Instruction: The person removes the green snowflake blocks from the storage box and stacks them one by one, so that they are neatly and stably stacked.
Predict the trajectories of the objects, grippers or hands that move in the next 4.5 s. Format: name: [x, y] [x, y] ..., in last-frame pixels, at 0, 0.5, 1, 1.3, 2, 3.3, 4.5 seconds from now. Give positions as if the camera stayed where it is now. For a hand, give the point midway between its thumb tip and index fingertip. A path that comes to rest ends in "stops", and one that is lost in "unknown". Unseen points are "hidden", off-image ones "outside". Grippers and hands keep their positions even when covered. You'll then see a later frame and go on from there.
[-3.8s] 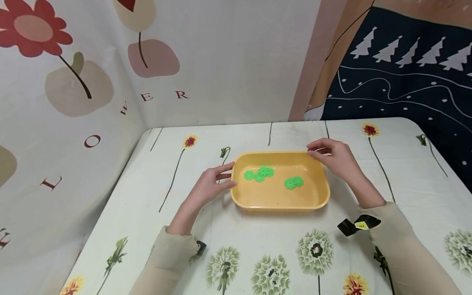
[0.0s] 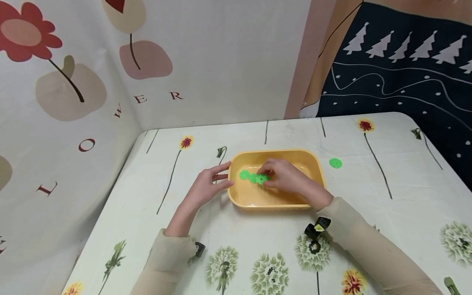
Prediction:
green snowflake block: [262, 179] [265, 170] [273, 162] [278, 160] [300, 151] [333, 152] [336, 162]
right hand: [254, 181] [257, 172] [266, 165] [271, 162] [293, 151] [327, 153] [329, 163]

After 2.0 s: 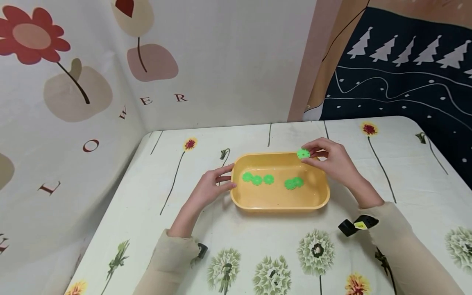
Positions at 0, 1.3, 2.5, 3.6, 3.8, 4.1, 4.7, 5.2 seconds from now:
green snowflake block: [303, 154] [336, 155] [339, 165] stops
right hand: [296, 154] [330, 156] [333, 166] [331, 155] [329, 153] [325, 151] [315, 149] [303, 151]

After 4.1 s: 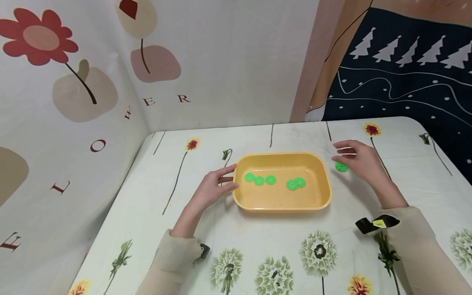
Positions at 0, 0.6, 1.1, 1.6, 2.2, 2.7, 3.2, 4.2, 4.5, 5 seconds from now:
green snowflake block: [300, 183] [300, 183] [300, 183] [300, 183] [300, 183] [283, 184] [281, 185] [275, 185] [274, 183] [274, 178]
right hand: [328, 151] [317, 149] [306, 152] [300, 154] [282, 172] [275, 184] [273, 186] [269, 186] [268, 184] [267, 180]

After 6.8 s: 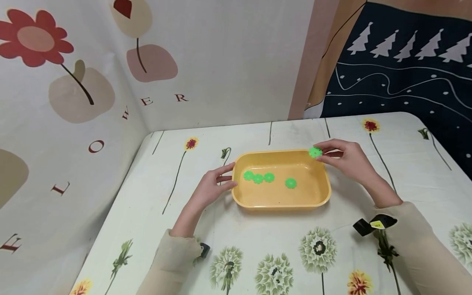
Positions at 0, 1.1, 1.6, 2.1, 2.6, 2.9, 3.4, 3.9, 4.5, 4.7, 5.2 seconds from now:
green snowflake block: [315, 152] [339, 159] stops
right hand: [310, 152] [333, 157] [335, 160] [335, 161] [336, 160] [338, 158] [335, 153] [327, 150] [310, 151] [303, 151] [287, 152]

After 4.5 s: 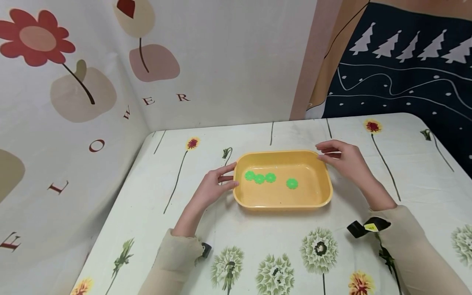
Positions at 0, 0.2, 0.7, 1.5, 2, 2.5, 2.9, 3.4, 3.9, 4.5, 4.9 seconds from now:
green snowflake block: [271, 178] [271, 178] [271, 178] [271, 178] [271, 179] [271, 182] [270, 183] [270, 184] [270, 185] [266, 187] [265, 188]
right hand: [312, 151] [305, 152] [289, 153] [265, 168] [264, 179] [265, 181] [264, 182] [263, 185] [263, 186] [260, 188] [260, 189]

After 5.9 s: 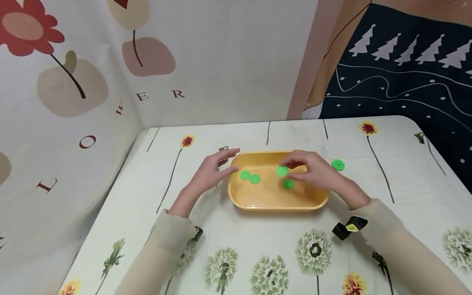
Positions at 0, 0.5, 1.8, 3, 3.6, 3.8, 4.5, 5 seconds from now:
green snowflake block: [282, 170] [308, 163] [338, 158] [338, 164] stops
left hand: [233, 160] [230, 169] [230, 180] stops
right hand: [277, 173] [302, 164] [335, 157] [334, 164] [335, 162] [336, 160] [324, 156] [307, 156]

